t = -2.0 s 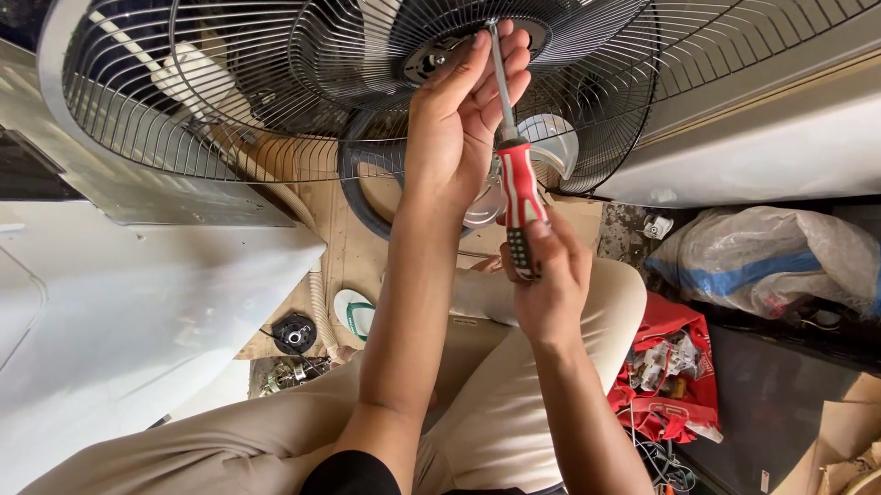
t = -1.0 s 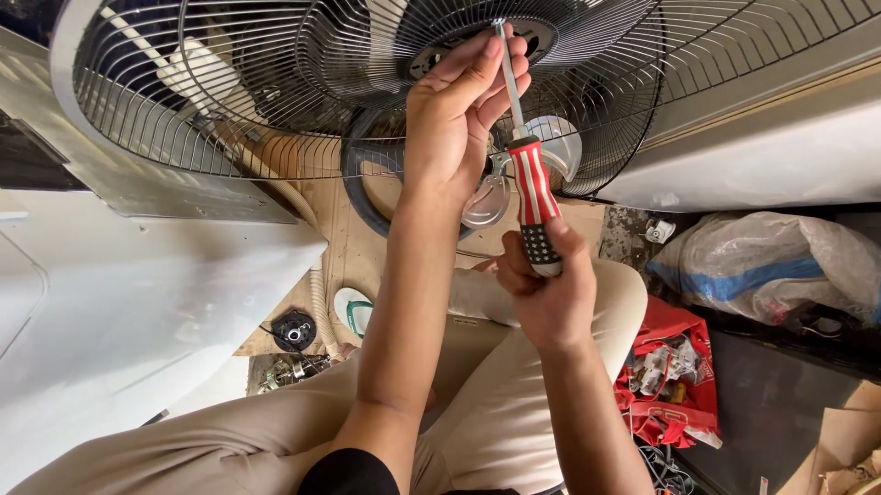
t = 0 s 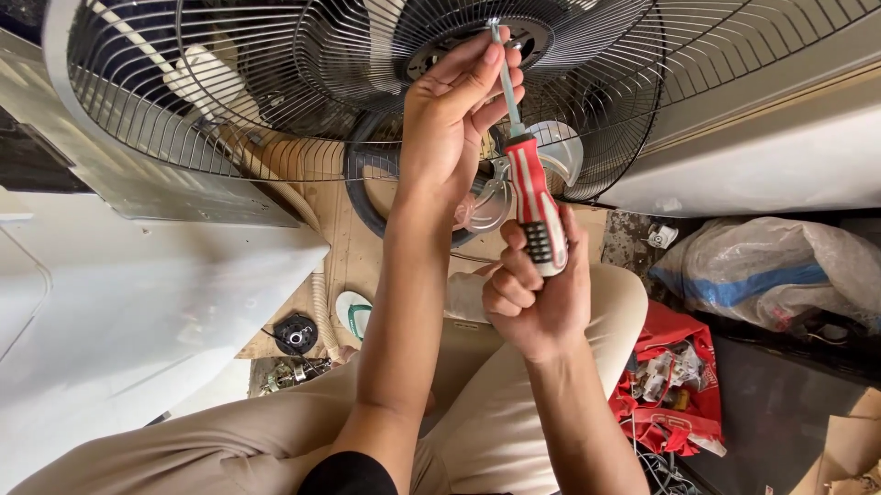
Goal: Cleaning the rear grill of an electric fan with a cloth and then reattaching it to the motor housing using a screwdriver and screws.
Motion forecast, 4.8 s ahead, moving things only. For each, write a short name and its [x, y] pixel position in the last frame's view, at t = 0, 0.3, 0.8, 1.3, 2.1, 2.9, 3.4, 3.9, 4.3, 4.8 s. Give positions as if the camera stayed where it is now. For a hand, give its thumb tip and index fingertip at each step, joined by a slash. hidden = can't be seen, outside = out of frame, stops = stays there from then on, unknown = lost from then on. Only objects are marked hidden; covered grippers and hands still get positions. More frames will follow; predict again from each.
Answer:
screwdriver with stars-and-stripes handle: [523, 154] [511, 164] [513, 161] [523, 150] [522, 157] [492, 160] [477, 175] [358, 257] [254, 247] [265, 242]
small silver screw: [494, 22] [497, 30] [495, 30] [499, 15] [497, 25] [495, 20] [495, 49] hidden hidden hidden
left hand: [491, 58]/[502, 32] [493, 62]/[498, 42] [496, 72]/[524, 54] [499, 71]/[531, 54] [518, 96]/[538, 101] [499, 96]/[515, 98] [489, 110]/[509, 140] [326, 241]/[352, 247] [234, 205]/[204, 193] [245, 197]/[240, 197]
right hand: [563, 213]/[525, 239] [504, 236]/[507, 225] [551, 218]/[505, 249] [559, 203]/[519, 249] [563, 209]/[516, 211] [475, 234]/[477, 228] [517, 208]/[480, 224] [499, 74]/[547, 76] [502, 62]/[548, 68] [494, 78]/[525, 79]

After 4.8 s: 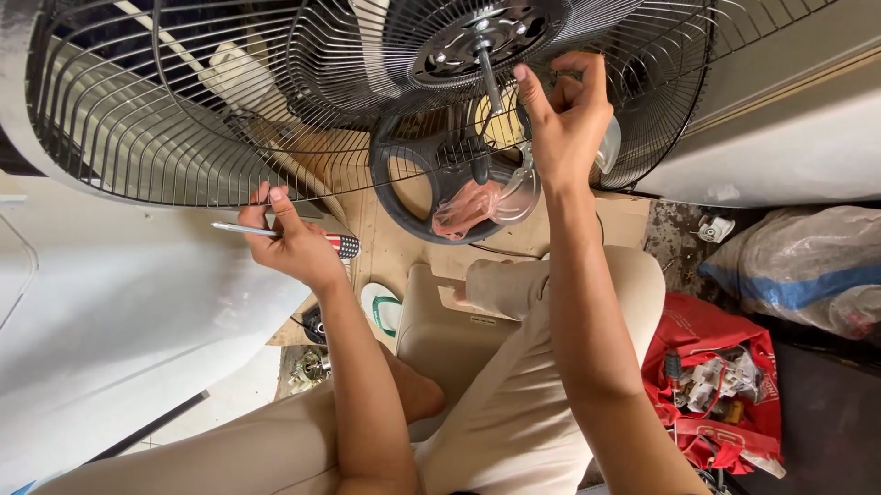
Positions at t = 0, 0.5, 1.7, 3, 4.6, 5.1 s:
screwdriver with stars-and-stripes handle: [292, 238] [282, 237] [445, 238] [471, 202] [456, 187] [473, 180]
black wire rear fan grill: [489, 37] [486, 42] [496, 6] stops
left hand: [273, 194]/[269, 194] [260, 192]/[254, 187] [423, 203]/[436, 187] [454, 138]/[488, 120] [455, 125]/[444, 158] [471, 118]/[461, 148]
right hand: [517, 67]/[552, 67] [521, 68]/[541, 81] [513, 144]/[476, 130] [474, 183]/[453, 160] unknown

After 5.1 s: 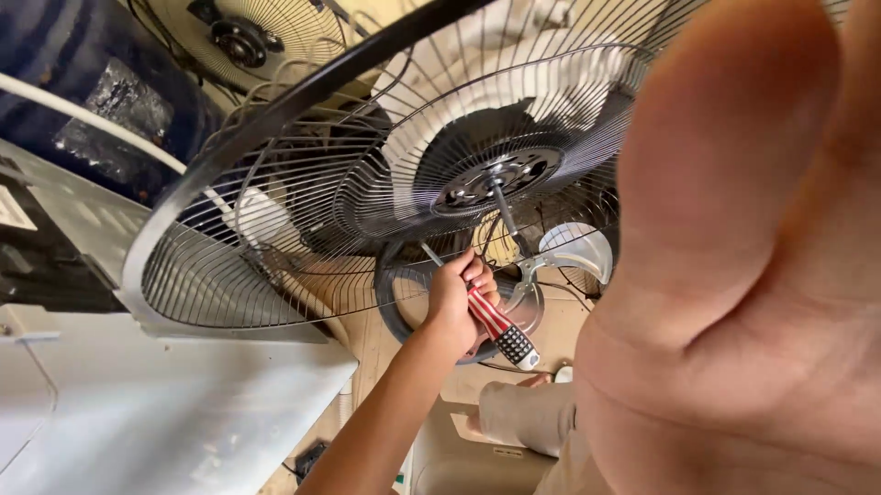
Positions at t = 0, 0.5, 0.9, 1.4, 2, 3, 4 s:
screwdriver with stars-and-stripes handle: [475, 301] [469, 293] [470, 298] [496, 306] [510, 319] [476, 309] [530, 362]
left hand: [469, 244]/[462, 273] [464, 238]/[457, 266] [464, 247]/[460, 271] [488, 232]/[483, 284] [402, 278]/[427, 295] [416, 248]/[435, 258] [489, 254]/[502, 248]

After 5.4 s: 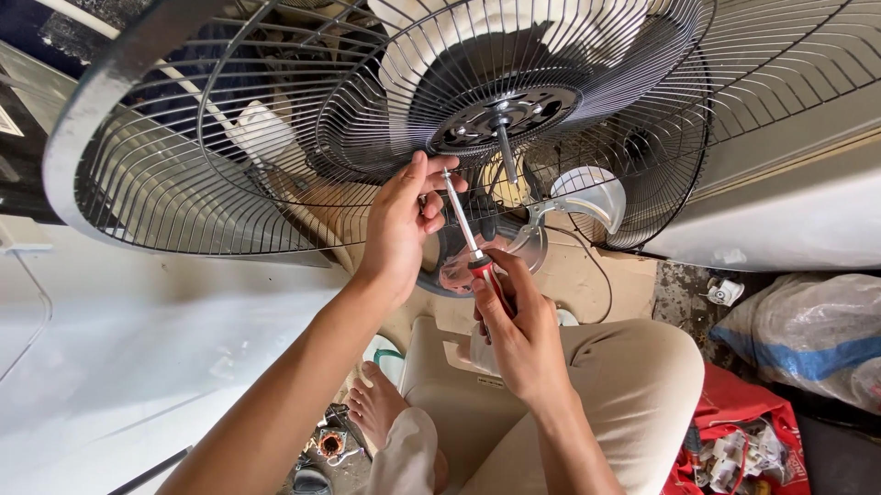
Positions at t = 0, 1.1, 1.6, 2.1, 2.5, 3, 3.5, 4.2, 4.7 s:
screwdriver with stars-and-stripes handle: [483, 271] [464, 241] [470, 241] [470, 238] [466, 237] [463, 240] [449, 241] stops
small silver screw: [446, 172] [429, 138] [433, 136] [434, 140] [427, 135] hidden hidden hidden hidden
left hand: [415, 155]/[453, 159] [410, 150]/[444, 161] [420, 142]/[438, 144] [429, 141]/[438, 144] [429, 140]/[437, 147] [428, 144]/[435, 149] [428, 140]/[437, 142] [437, 144]/[444, 144] [387, 211]/[398, 249]
right hand: [482, 283]/[478, 257] [465, 252]/[463, 224] [469, 254]/[469, 225] [467, 253]/[467, 224] [465, 253]/[466, 225] [465, 256]/[466, 227] [448, 234]/[467, 169] [442, 212]/[443, 146] [437, 206]/[438, 144]

